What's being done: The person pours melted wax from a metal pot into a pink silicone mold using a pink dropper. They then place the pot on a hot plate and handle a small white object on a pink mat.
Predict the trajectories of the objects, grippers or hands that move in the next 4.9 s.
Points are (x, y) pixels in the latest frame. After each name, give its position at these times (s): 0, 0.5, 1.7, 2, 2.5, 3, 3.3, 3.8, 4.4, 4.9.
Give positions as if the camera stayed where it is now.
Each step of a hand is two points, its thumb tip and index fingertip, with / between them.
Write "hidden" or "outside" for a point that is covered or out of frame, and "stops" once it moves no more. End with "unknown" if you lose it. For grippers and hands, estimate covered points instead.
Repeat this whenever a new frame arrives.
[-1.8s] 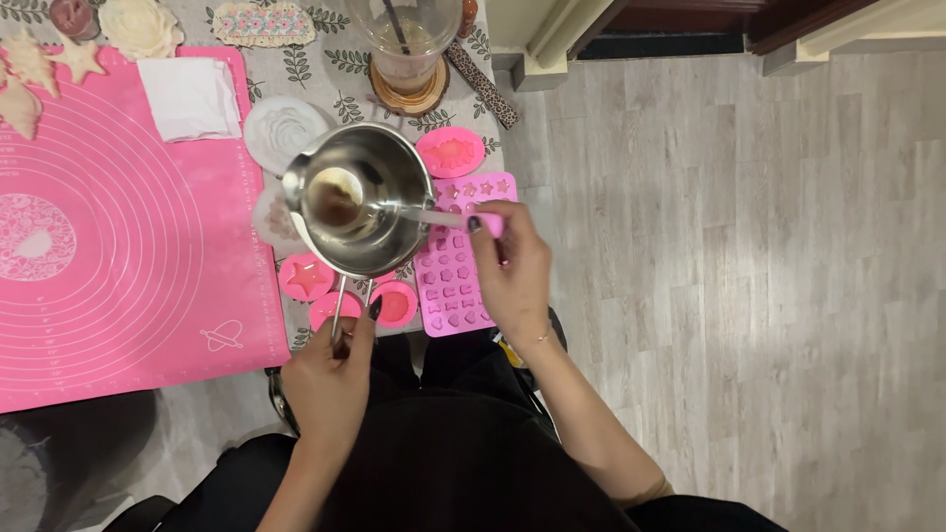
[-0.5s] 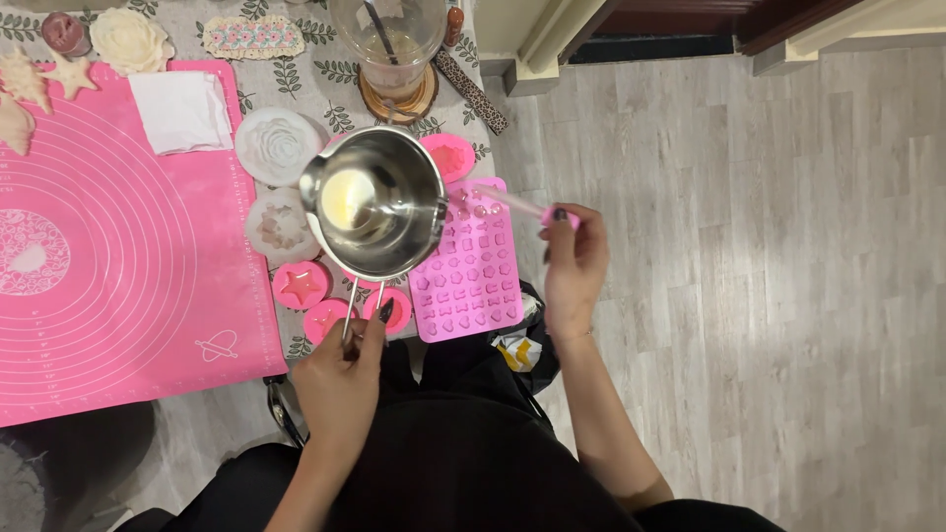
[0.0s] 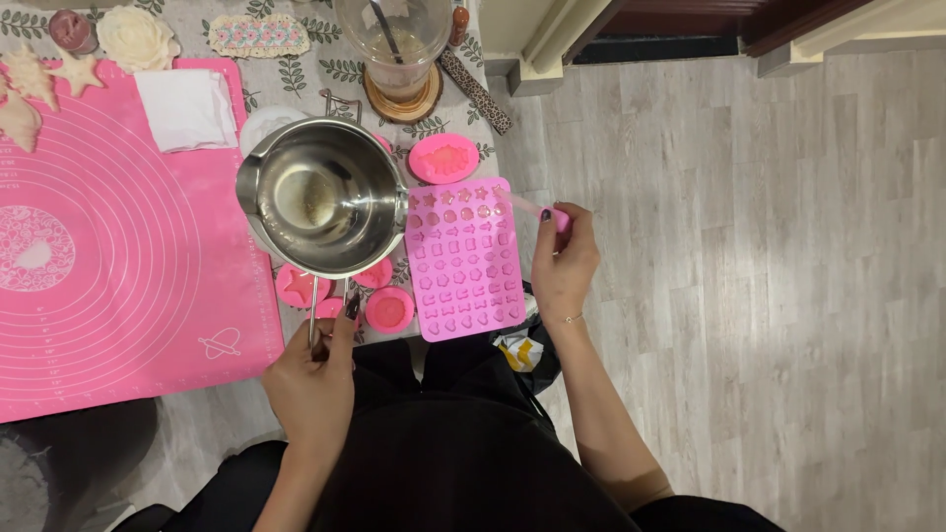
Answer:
metal melting pot: (325, 198) (326, 199) (385, 213) (362, 207) (319, 202) (283, 210) (247, 238) (99, 280) outside outside
pink dropper: (541, 213) (524, 212) (438, 222) (531, 206) (524, 213) (523, 210) (552, 246) (375, 260) (117, 292) outside
left hand: (346, 316)/(345, 333) (346, 316)/(345, 331) (380, 325)/(365, 340) (365, 322)/(356, 330) (340, 319)/(342, 337) (316, 326)/(329, 356) (212, 355)/(266, 398) (62, 415)/(140, 436) outside outside
right hand: (549, 216)/(555, 209) (529, 215)/(536, 207) (437, 228)/(439, 212) (541, 214)/(547, 207) (524, 214)/(532, 206) (535, 217)/(539, 211) (584, 252)/(573, 258) (398, 291)/(402, 273) (144, 318)/(149, 288) outside

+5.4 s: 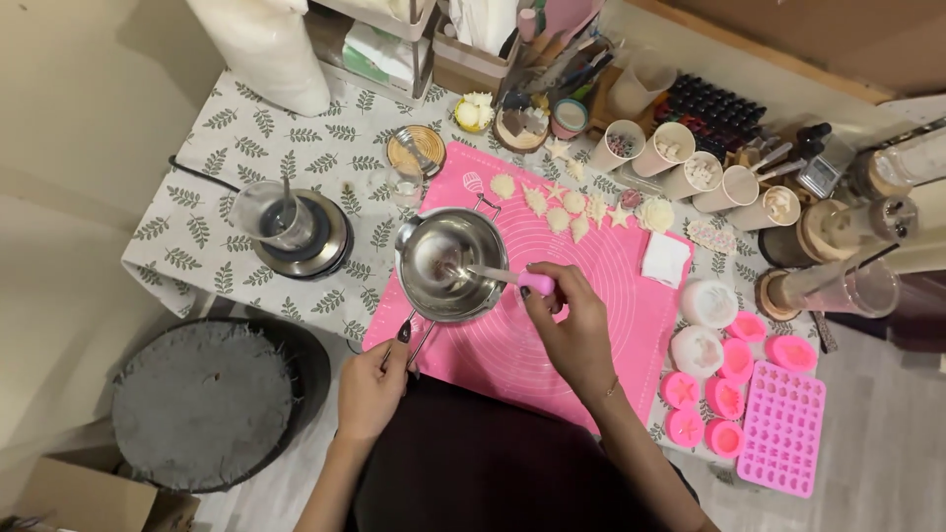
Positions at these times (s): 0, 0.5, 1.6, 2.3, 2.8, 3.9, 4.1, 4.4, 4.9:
metal melting pot: (452, 265) (421, 242) (82, 213) (88, 235) (75, 257) (208, 235) (277, 216) (304, 212) (312, 216)
pink dropper: (514, 278) (454, 254) (454, 151) (299, 198) (271, 200) (319, 144) (359, 91) (427, 70) (430, 82)
clear plastic cup with stirrer: (275, 216) (275, 216) (275, 216) (275, 216) (263, 211) (303, 147) (338, 92) (413, 64) (422, 77)
left hand: (404, 340)/(409, 370) (381, 320)/(387, 346) (118, 335)/(173, 355) (125, 343)/(179, 360) (111, 355)/(170, 372) (202, 324)/(244, 346) (250, 296)/(286, 323) (277, 286)/(308, 312) (284, 286)/(312, 307)
right hand: (527, 291)/(530, 270) (469, 269)/(471, 245) (483, 165)/(477, 155) (316, 200)/(316, 176) (284, 207)/(273, 186) (333, 177)/(306, 97) (364, 123)/(354, 33) (430, 93)/(436, 13) (428, 101)/(436, 41)

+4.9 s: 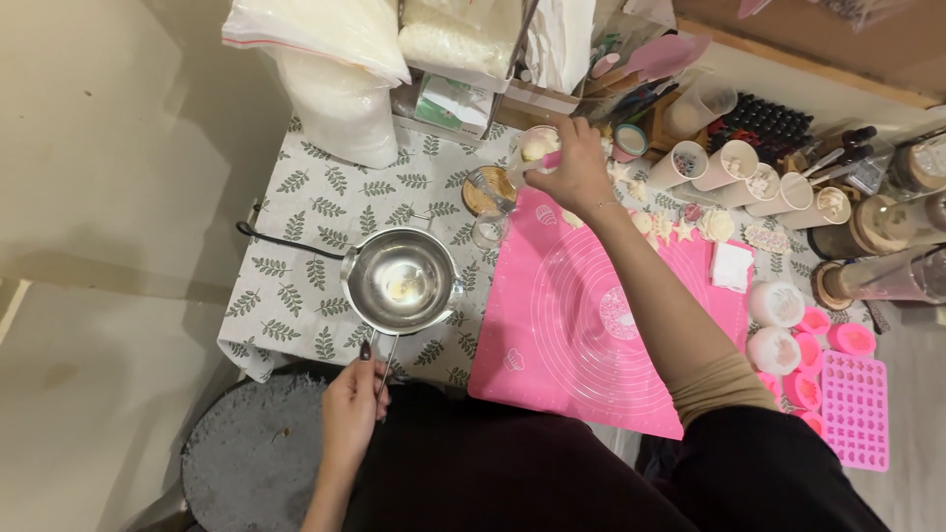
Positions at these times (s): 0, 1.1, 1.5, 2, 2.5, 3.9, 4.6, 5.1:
clear plastic cup with stirrer: (535, 157) (510, 169) stops
left hand: (366, 355)/(388, 377) (331, 368)/(291, 359) (335, 370)/(295, 361) (331, 374)/(292, 363) (296, 397)/(328, 415) (614, 310)/(624, 284) (626, 321)/(626, 288) (626, 320)/(631, 287)
right hand: (531, 177)/(548, 123) (519, 186)/(528, 134) (518, 188)/(530, 134) (518, 192)/(531, 140) (576, 292)/(611, 263) (630, 324)/(644, 299) (634, 330)/(646, 304) (637, 329)/(641, 301)

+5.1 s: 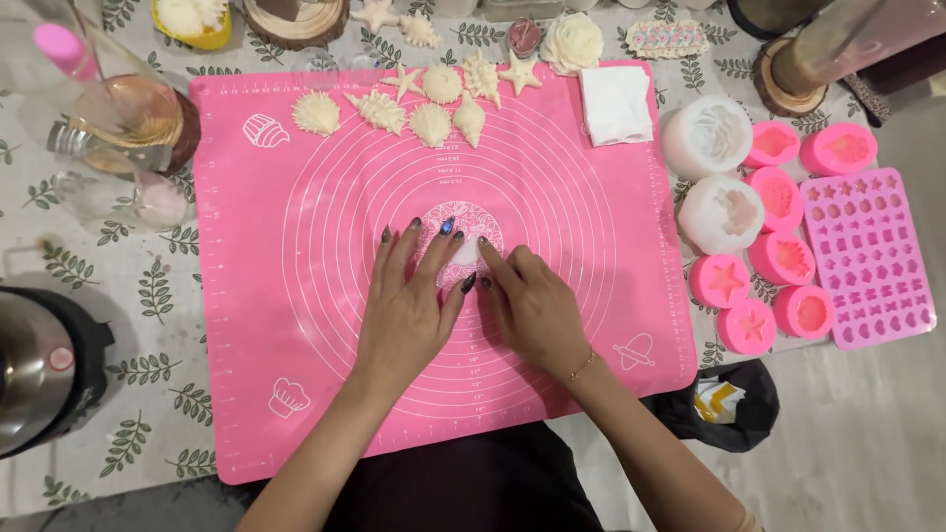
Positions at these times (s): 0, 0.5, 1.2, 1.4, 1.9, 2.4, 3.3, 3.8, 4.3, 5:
small white wax piece: (467, 251) (467, 251) (467, 251) (467, 251) (467, 251) (467, 251) (467, 251) (467, 251) (467, 251) (482, 264)
left hand: (461, 284)/(441, 234) (462, 280)/(442, 232) (452, 285)/(439, 237) (454, 283)/(439, 234) (480, 299)/(449, 235) (484, 297)/(443, 230) (479, 290)/(451, 235) (480, 291)/(452, 236) (484, 294)/(459, 239) (484, 301)/(457, 239)
right hand: (491, 288)/(483, 243) (479, 293)/(475, 249) (496, 290)/(486, 248) (501, 286)/(484, 247) (509, 294)/(495, 246) (505, 309)/(505, 257) (512, 309)/(495, 272) (513, 307)/(493, 270) (516, 312)/(491, 278) (508, 313)/(484, 281)

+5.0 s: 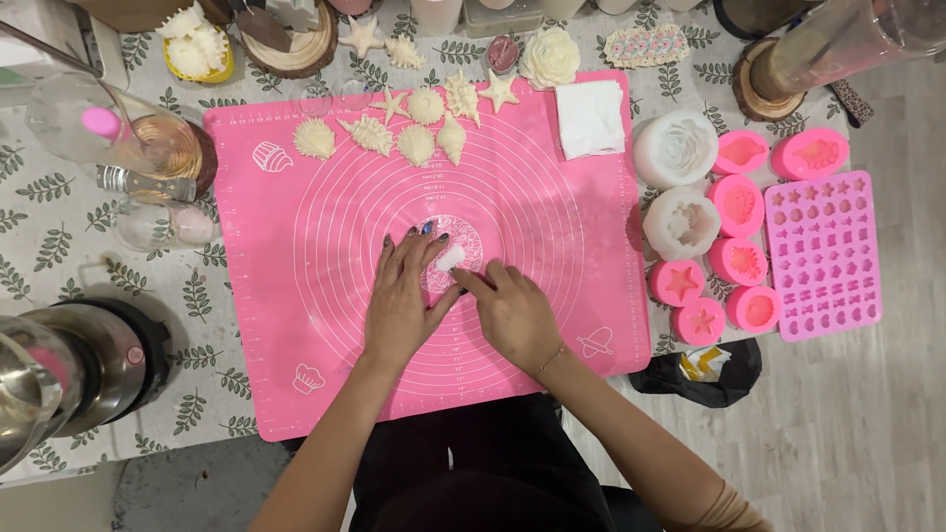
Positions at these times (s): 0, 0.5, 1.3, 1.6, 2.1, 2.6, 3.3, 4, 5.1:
left hand: (459, 287)/(432, 235) (460, 292)/(423, 231) (460, 289)/(420, 231) (459, 291)/(420, 231) stops
right hand: (479, 297)/(456, 270) (478, 300)/(451, 275) (474, 302)/(440, 265) (476, 308)/(446, 269) (485, 294)/(468, 262) (497, 285)/(454, 255) (492, 294)/(470, 254) (504, 282)/(467, 255) (469, 280)/(461, 252)

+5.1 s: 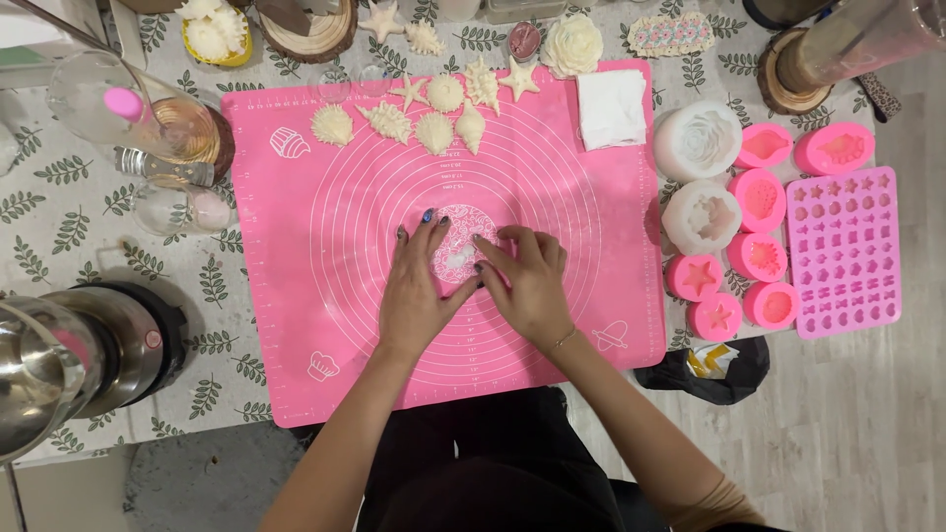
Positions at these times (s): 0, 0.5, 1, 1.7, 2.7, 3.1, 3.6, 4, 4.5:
small white wax piece: (460, 259) (459, 253) (463, 219) hidden hidden hidden hidden hidden (338, 383)
left hand: (480, 281)/(429, 217) (480, 298)/(436, 225) (400, 267)/(396, 204) unknown
right hand: (484, 270)/(477, 242) (461, 265)/(467, 244) (490, 222)/(469, 219) (469, 441)/(334, 391) unknown

